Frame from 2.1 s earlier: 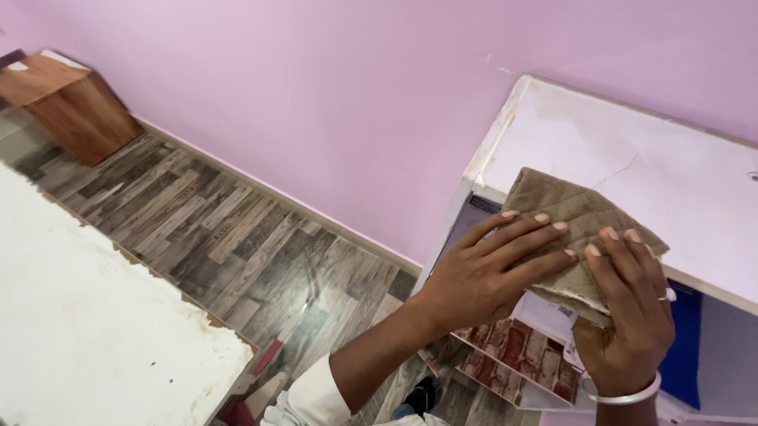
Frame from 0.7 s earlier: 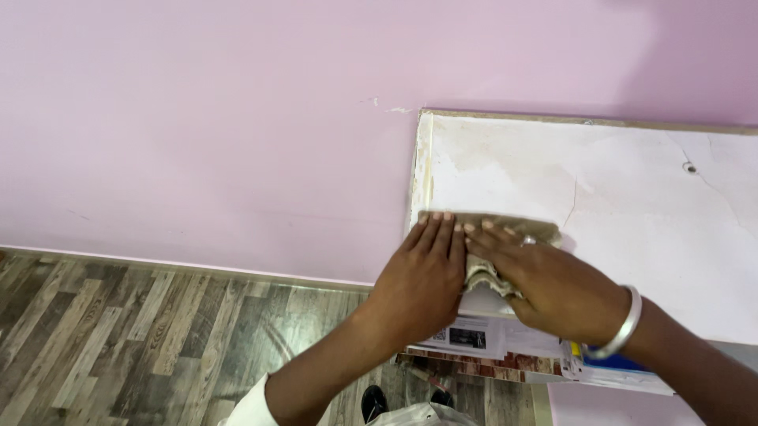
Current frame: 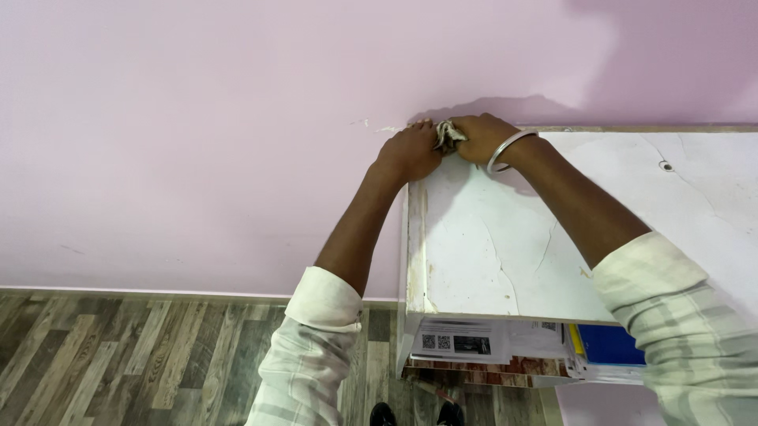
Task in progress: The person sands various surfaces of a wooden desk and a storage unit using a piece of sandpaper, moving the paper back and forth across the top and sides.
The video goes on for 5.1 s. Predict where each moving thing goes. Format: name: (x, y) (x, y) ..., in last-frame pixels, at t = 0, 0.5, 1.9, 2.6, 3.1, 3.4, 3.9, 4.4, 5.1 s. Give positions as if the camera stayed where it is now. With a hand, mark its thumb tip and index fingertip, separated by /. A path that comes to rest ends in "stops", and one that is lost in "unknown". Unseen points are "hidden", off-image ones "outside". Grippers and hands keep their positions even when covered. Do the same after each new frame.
folded olive-brown cloth: (449, 135) (478, 298) (515, 268) (574, 137) (677, 141) (749, 145) outside (735, 277) (554, 297)
left hand: (437, 146)/(431, 127) (436, 323)/(446, 271) (471, 291)/(496, 241) (561, 160)/(563, 124) (663, 166)/(662, 129) (735, 164)/(737, 128) outside (688, 301)/(719, 249) (511, 330)/(538, 264)
right hand: (461, 142)/(454, 139) (508, 332)/(464, 278) (524, 333)/(506, 261) (593, 155)/(574, 132) (705, 163)/(676, 152) outside/(754, 159) outside (725, 336)/(731, 273) (552, 340)/(548, 288)

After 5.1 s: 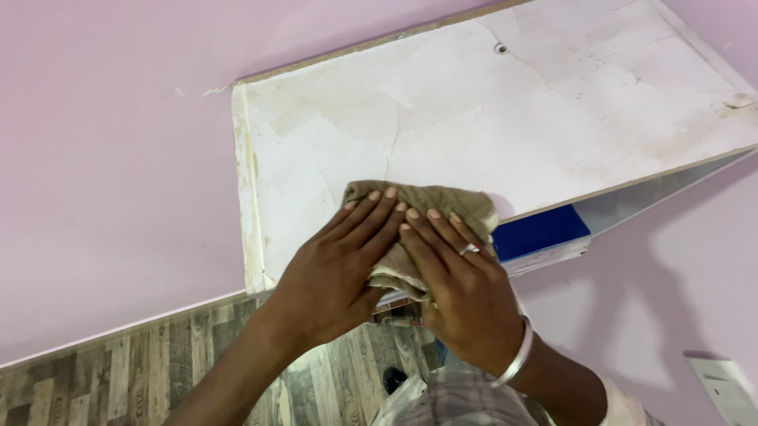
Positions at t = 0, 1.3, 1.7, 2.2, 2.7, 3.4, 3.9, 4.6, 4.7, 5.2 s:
folded olive-brown cloth: (417, 231) (607, 12) (449, 73) (426, 230) (586, 155) (516, 44) (256, 117) (415, 368) (382, 392) (283, 391)
left hand: (386, 276)/(394, 202) (602, 37)/(604, 5) (441, 102)/(445, 67) (406, 276)/(395, 205) (559, 195)/(562, 136) (492, 78)/(494, 52) (266, 149)/(246, 116) (390, 406)/(385, 359) outside/(363, 389) outside/(261, 418)
right hand: (425, 273)/(404, 225) (622, 38)/(626, 40) (461, 100)/(455, 92) (455, 284)/(405, 229) (598, 206)/(577, 149) (537, 57)/(521, 55) (281, 122)/(255, 123) (456, 372)/(411, 343) (411, 391)/(361, 370) (297, 380)/(269, 389)

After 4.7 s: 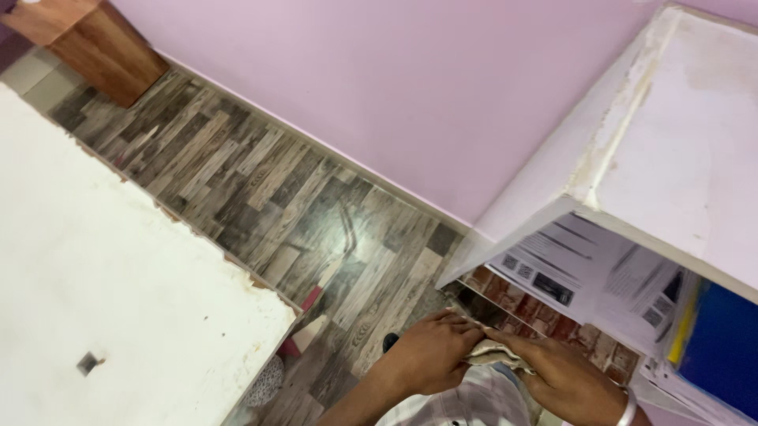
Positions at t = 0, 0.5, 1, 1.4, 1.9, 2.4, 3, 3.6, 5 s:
folded olive-brown cloth: (495, 351) (413, 273) (407, 199) (436, 177) (417, 167) (512, 165) (575, 151) (561, 197) (501, 242)
left hand: (465, 360)/(482, 335) (383, 284)/(385, 273) (378, 207)/(396, 191) (410, 164)/(438, 156) (410, 147)/(432, 159) (476, 169)/(479, 149) (538, 161)/(599, 127) (532, 193)/(575, 182) (483, 238)/(515, 241)
right hand: (520, 376)/(487, 320) (428, 276)/(398, 261) (411, 203)/(403, 195) (435, 190)/(442, 175) (404, 170)/(418, 170) (467, 170)/(493, 166) (541, 160)/(585, 135) (540, 189)/(574, 197) (483, 233)/(512, 243)

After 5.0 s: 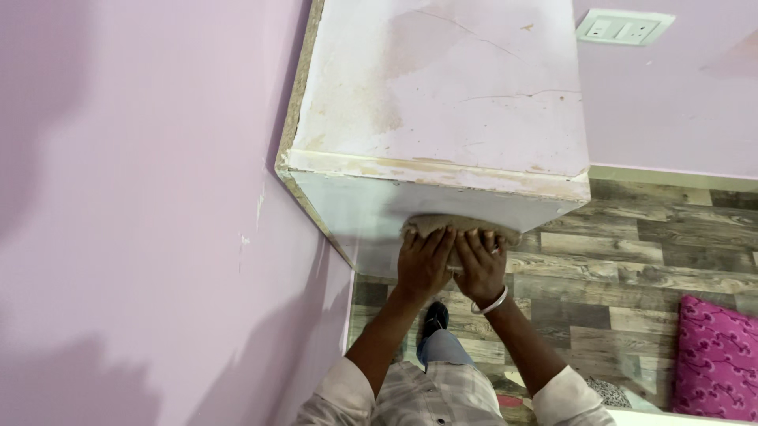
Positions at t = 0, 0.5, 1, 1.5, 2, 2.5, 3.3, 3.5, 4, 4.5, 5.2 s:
folded olive-brown cloth: (458, 237) (503, 222) (472, 222) (426, 238) (366, 247) (449, 243) (460, 235) (534, 229) outside outside (677, 253)
left hand: (457, 254)/(453, 225) (506, 244)/(503, 214) (468, 248)/(458, 214) (424, 264)/(420, 230) (387, 269)/(354, 243) (452, 260)/(444, 240) (459, 251)/(458, 226) (538, 247)/(535, 220) outside outside/(742, 223) (673, 258)/(649, 244)
right hand: (452, 256)/(458, 227) (502, 248)/(512, 217) (461, 250)/(477, 218) (422, 269)/(424, 233) (375, 279)/(360, 246) (442, 265)/(450, 235) (454, 270)/(465, 232) (533, 244)/(536, 218) outside outside (695, 272)/(695, 255)

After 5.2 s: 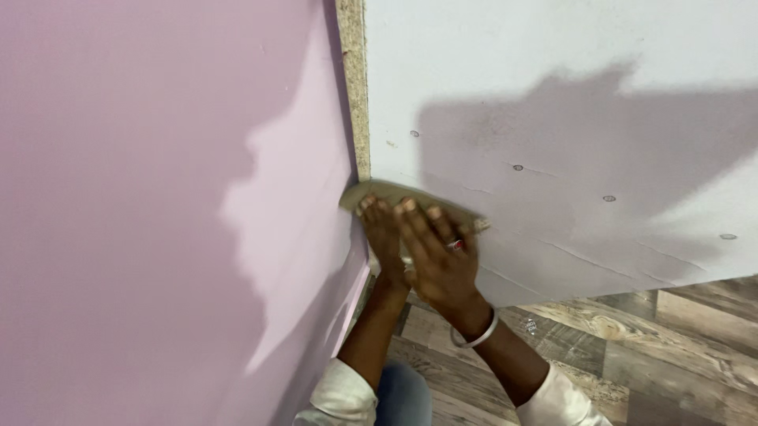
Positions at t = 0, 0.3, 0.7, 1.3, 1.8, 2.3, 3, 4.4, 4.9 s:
folded olive-brown cloth: (410, 213) (413, 268) (653, 228) (449, 278) (421, 269) (476, 295) (495, 316) hidden hidden
left hand: (421, 229)/(390, 198) (425, 290)/(400, 259) (614, 276)/(612, 221) (428, 298)/(441, 271) (426, 283)/(415, 255) (458, 308)/(477, 290) (487, 328)/(487, 313) unknown
right hand: (415, 248)/(405, 210) (414, 298)/(410, 263) (612, 295)/(643, 238) (453, 311)/(456, 274) (437, 302)/(424, 273) (481, 324)/(481, 295) (498, 334)/(484, 311) unknown

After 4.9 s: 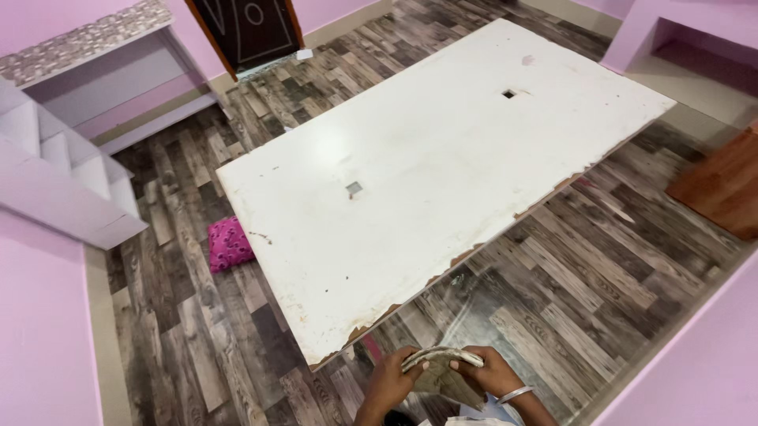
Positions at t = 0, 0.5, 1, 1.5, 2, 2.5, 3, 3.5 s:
folded olive-brown cloth: (443, 370) (504, 344) (595, 284) (649, 231) (730, 189) outside outside outside
left hand: (426, 366)/(422, 360) (498, 344)/(491, 341) (586, 278)/(577, 276) (646, 217)/(649, 216) (731, 177)/(720, 180) outside outside outside
right hand: (452, 366)/(455, 373) (510, 357)/(517, 360) (596, 288)/(594, 289) (637, 239)/(635, 241) (727, 196)/(721, 197) outside outside outside

